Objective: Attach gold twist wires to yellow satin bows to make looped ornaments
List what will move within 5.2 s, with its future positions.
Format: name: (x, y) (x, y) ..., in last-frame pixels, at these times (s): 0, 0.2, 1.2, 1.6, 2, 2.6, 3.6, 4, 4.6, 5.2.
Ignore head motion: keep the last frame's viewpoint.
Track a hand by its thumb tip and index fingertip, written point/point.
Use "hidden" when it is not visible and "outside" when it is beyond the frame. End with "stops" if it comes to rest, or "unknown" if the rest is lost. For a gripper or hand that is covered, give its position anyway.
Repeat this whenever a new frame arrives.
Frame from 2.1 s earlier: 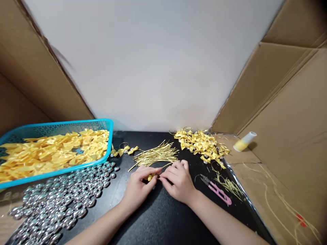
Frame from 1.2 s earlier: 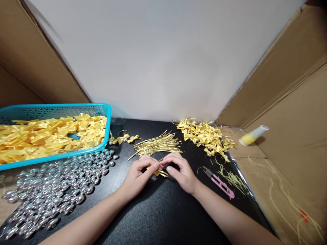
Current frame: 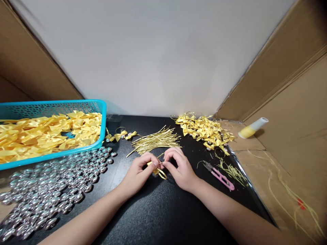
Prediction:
left hand: (158, 161)/(158, 171) (159, 161)/(159, 170) (160, 162)/(161, 161) (161, 161)/(162, 160) (161, 162)/(164, 162) (162, 164)/(165, 160) (161, 163)/(162, 163) (162, 164)/(161, 163) (162, 164)/(161, 168) (161, 163)/(162, 166)

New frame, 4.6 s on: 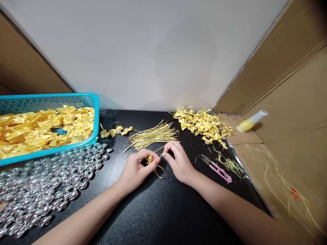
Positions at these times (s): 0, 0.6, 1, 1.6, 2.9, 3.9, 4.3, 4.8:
yellow satin bow with gold wire loop: (152, 161) (155, 161) (158, 161) (157, 162) (157, 166) (155, 171) (155, 174) (154, 176)
left hand: (160, 159)/(159, 163) (159, 158)/(159, 161) (159, 159)/(159, 163) (157, 160)/(162, 159) (158, 163)/(157, 168) (154, 165)/(153, 171) (153, 169)/(154, 174) (154, 184)/(155, 178)
right hand: (163, 153)/(164, 156) (160, 156)/(159, 158) (164, 154)/(164, 158) (165, 152)/(166, 156) (164, 153)/(165, 157) (161, 152)/(166, 150) stops

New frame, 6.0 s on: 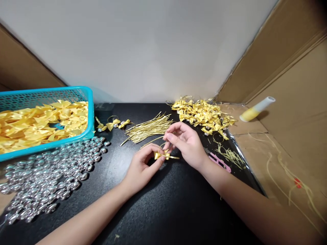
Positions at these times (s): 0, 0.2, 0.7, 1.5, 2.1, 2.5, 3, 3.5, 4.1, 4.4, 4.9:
yellow satin bow with gold wire loop: (162, 156) (161, 153) (158, 152) (159, 153) (157, 152) (157, 156) (157, 156) (157, 156) (157, 152) (157, 154) (160, 158)
left hand: (165, 158)/(164, 157) (163, 155)/(164, 153) (158, 152)/(160, 148) (158, 151)/(162, 152) (157, 150)/(159, 153) (158, 153)/(160, 159) (158, 152)/(160, 158) (159, 152)/(161, 157) (156, 149)/(161, 149) (157, 152)/(155, 143) (159, 157)/(156, 145)
right hand: (166, 135)/(168, 134) (165, 136)/(169, 135) (161, 145)/(163, 144) (163, 141)/(166, 142) (162, 144)/(166, 142) (164, 140)/(169, 138) (168, 136)/(172, 135) (172, 133)/(176, 131) (167, 137)/(171, 136) (166, 139)/(170, 137) (169, 137)/(172, 135)

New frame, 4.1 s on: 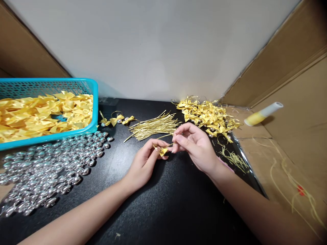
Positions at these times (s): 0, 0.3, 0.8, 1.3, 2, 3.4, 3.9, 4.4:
yellow satin bow with gold wire loop: (163, 151) (163, 153) (167, 157) (165, 158) (166, 158) (166, 156) (166, 155) (163, 151)
left hand: (161, 148)/(166, 148) (162, 150)/(161, 141) (164, 155)/(162, 144) (164, 154)/(161, 145) (164, 153)/(161, 146) (164, 153)/(161, 151) stops
right hand: (176, 136)/(178, 135) (175, 137)/(177, 136) (178, 136)/(180, 135) (177, 136)/(178, 135) (182, 130)/(184, 130) (177, 138)/(179, 136) (175, 141)/(173, 141) (167, 152)/(167, 154)

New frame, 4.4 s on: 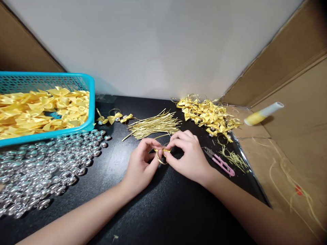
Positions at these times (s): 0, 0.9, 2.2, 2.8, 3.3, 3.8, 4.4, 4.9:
left hand: (162, 152)/(160, 148) (163, 152)/(161, 149) (161, 150)/(159, 147) (163, 152)/(161, 149) (161, 151)/(159, 148) (162, 152)/(160, 149) (162, 152)/(163, 154) (166, 154)/(166, 158)
right hand: (167, 151)/(167, 153) (169, 150)/(169, 154) (171, 148)/(171, 150) (169, 149)/(170, 153) (172, 148)/(173, 150) (170, 147)/(165, 144) (170, 149)/(170, 151) (170, 146)/(170, 151)

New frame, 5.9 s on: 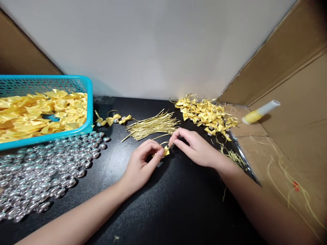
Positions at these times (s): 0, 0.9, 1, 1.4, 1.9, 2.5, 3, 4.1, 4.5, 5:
yellow satin bow with gold wire loop: (165, 152) (170, 158) (170, 161) (168, 155) (157, 163) (160, 148) (159, 154) (165, 159) (163, 159) (166, 158)
left hand: (163, 151)/(163, 155) (163, 164)/(174, 171) (167, 168)/(173, 174) (167, 163)/(165, 156) (168, 165)/(165, 167) (161, 149)/(159, 137) (165, 154)/(167, 141) (163, 155)/(172, 154) (170, 160)/(171, 156) (165, 153)/(167, 157)
right hand: (175, 140)/(173, 145) (178, 140)/(177, 141) (178, 141)/(176, 142) (173, 149)/(170, 151) (170, 146)/(168, 149) (171, 149)/(168, 146) (170, 155)/(168, 156) (168, 155)/(172, 149) (169, 157)/(172, 152) (166, 150)/(163, 147)

